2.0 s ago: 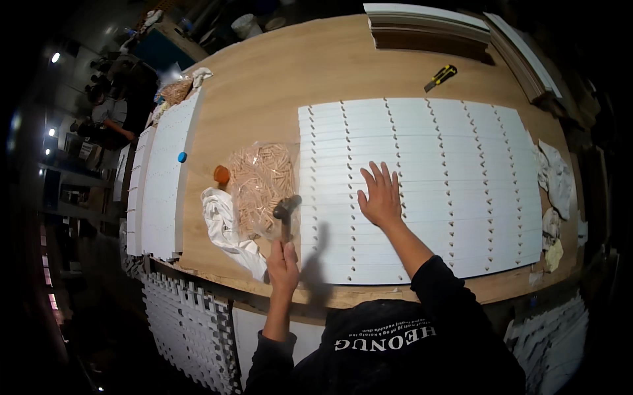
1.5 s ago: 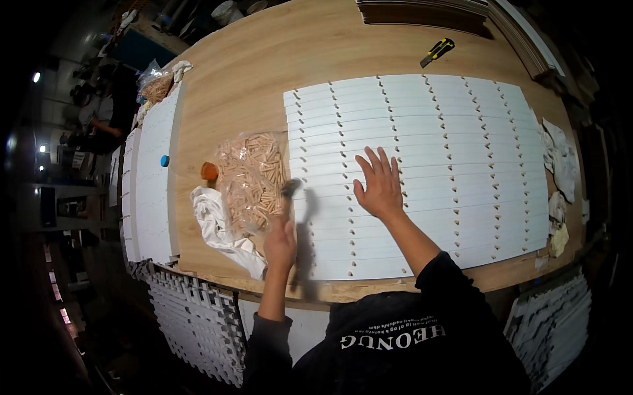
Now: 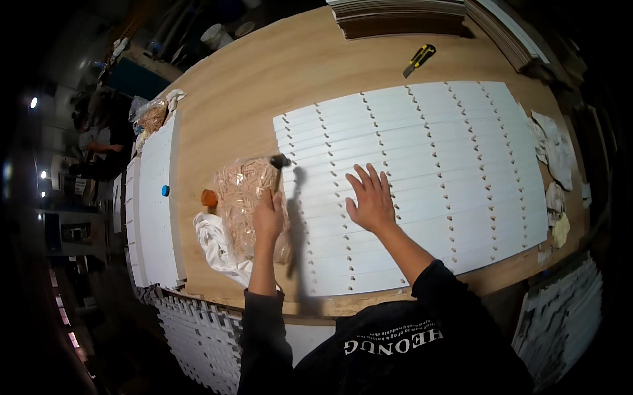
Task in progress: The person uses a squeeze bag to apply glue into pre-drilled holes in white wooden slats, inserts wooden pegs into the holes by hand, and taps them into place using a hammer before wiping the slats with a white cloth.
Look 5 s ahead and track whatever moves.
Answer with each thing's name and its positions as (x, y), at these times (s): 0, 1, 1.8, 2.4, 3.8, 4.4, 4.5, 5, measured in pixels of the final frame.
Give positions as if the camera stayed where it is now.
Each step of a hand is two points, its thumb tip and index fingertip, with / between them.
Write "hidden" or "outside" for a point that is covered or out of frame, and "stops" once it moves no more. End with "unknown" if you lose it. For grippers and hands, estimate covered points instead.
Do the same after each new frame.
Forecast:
ball-peen hammer with wooden handle: (274, 188) (276, 155) (288, 156) (275, 154) (285, 151) (274, 155) (272, 151) (276, 141)
left hand: (276, 190)/(272, 194) (278, 158)/(274, 163) (292, 164)/(287, 169) (278, 157)/(275, 162) (288, 155)/(286, 162) (278, 161)/(277, 162) (275, 160)/(275, 161) (278, 150)/(275, 147)
right hand: (352, 197)/(351, 174) (352, 197)/(353, 173) (354, 197)/(355, 173) (351, 198)/(352, 174) (320, 122)/(332, 94) (322, 125)/(331, 100) stops

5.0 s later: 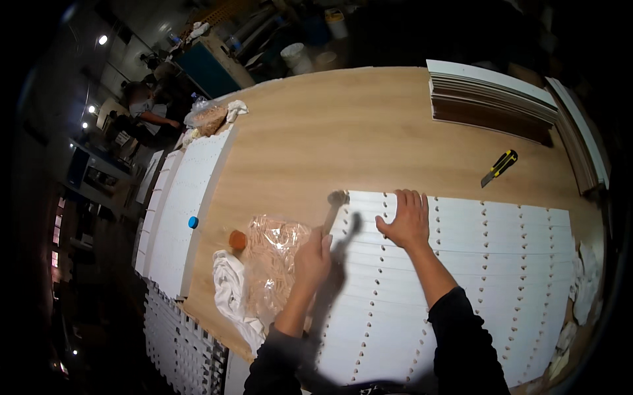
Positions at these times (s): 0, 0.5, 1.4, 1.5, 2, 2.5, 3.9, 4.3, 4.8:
ball-peen hammer with wooden handle: (327, 224) (316, 216) (321, 209) (316, 200) (323, 222) (345, 209) (341, 237) (351, 267) (350, 251)
left hand: (327, 236)/(325, 229) (325, 224)/(323, 215) (321, 215)/(318, 212) (321, 211)/(319, 208) (321, 227)/(318, 225) (348, 220)/(345, 217) (349, 251)/(345, 236) (348, 285)/(350, 285) (351, 269)/(350, 267)
right hand: (383, 219)/(400, 192) (383, 218)/(402, 191) (381, 218)/(398, 192) (382, 217)/(400, 193) (381, 218)/(399, 192) (381, 219)/(400, 193) (376, 220)/(400, 189) (397, 290)/(415, 257) (437, 292)/(454, 268)

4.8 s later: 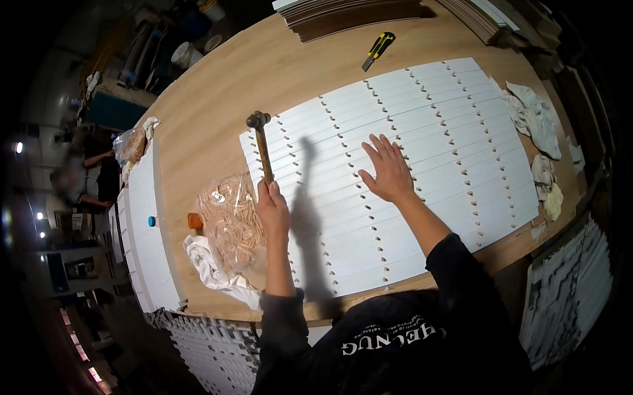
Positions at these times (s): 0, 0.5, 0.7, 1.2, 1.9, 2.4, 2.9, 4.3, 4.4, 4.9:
ball-peen hammer with wooden handle: (267, 170) (279, 180) (270, 185) (283, 193) (287, 210) (286, 224) (286, 237) (295, 272) (300, 273) (310, 274)
left hand: (275, 183)/(276, 184) (280, 193)/(280, 194) (278, 204)/(281, 202) (283, 211)/(281, 207) (287, 231)/(286, 225) (289, 243)/(289, 237) (294, 254)/(294, 246) (302, 289)/(301, 280) (305, 290)/(303, 283) (313, 294)/(310, 288)
right hand: (365, 170)/(367, 143) (366, 169)/(367, 144) (366, 169)/(367, 143) (366, 169)/(368, 144) (367, 169)/(367, 145) (367, 169)/(368, 145) (367, 168)/(368, 144) (382, 217)/(383, 191) stops

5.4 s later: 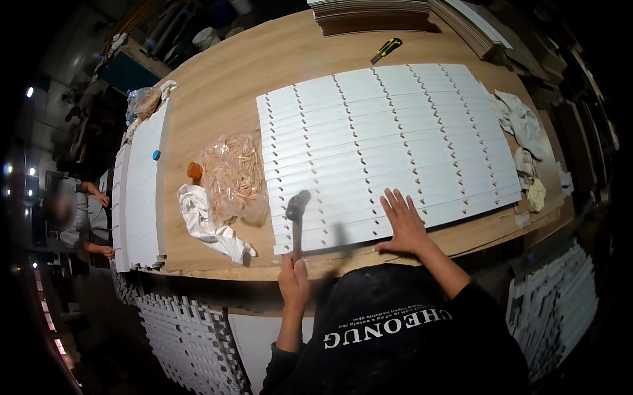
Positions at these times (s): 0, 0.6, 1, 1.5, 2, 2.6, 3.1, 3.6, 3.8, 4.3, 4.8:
ball-peen hammer with wooden handle: (297, 243) (304, 231) (311, 245) (302, 257) (313, 265) (293, 279) (320, 268) (341, 256) (346, 248) (338, 237) (333, 225)
left hand: (298, 259)/(300, 255) (305, 248)/(303, 249) (309, 261)/(308, 263) (308, 270)/(308, 270) (311, 281)/(310, 281) (299, 295)/(300, 293) (318, 284)/(319, 284) (338, 273)/(337, 270) (340, 264)/(336, 264) (332, 251)/(332, 254) (333, 238)/(332, 240)

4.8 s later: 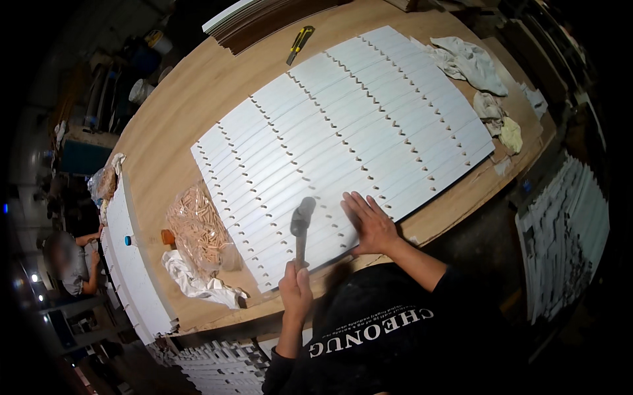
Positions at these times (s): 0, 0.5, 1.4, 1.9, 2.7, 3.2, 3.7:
ball-peen hammer with wooden handle: (300, 252) (301, 234) (284, 219) (275, 214) (267, 189) (268, 180) (263, 175)
left hand: (303, 266)/(305, 266) (301, 251)/(303, 254) (283, 234)/(285, 239) (280, 229)/(284, 233) (271, 205)/(277, 212) (270, 194)/(272, 202) (263, 184)/(267, 190)
right hand: (351, 251)/(347, 202) (366, 159)/(362, 140) (349, 134)/(351, 112) stops

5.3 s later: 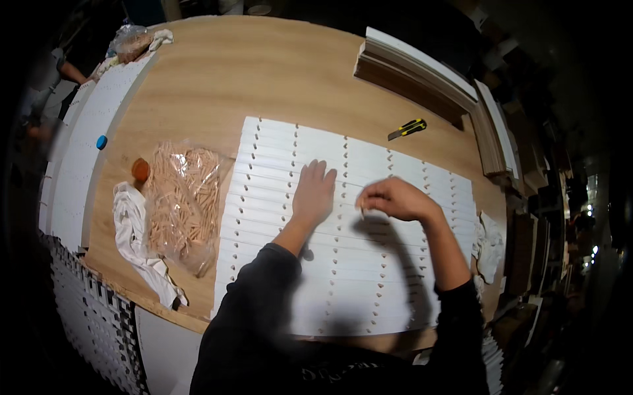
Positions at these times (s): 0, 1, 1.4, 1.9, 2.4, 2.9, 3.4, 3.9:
small wooden peg: (362, 210) (358, 294) (359, 305) (333, 297) hidden hidden hidden hidden
small wooden peg: hidden hidden hidden hidden (349, 291) (390, 307) (389, 315) (290, 285)
left hand: (331, 187)/(333, 173) (193, 249)/(193, 250) (201, 213)/(195, 217) (203, 244)/(196, 245) (343, 305)/(346, 301) (377, 317)/(390, 313) (383, 319)/(391, 315) (292, 282)/(294, 281)
right hand: (366, 203)/(363, 202) (357, 298)/(356, 284) (353, 307)/(351, 295) (327, 304)/(324, 290) (346, 282)/(333, 270) (380, 293)/(374, 290) (383, 294)/(383, 288) (469, 335)/(469, 329)

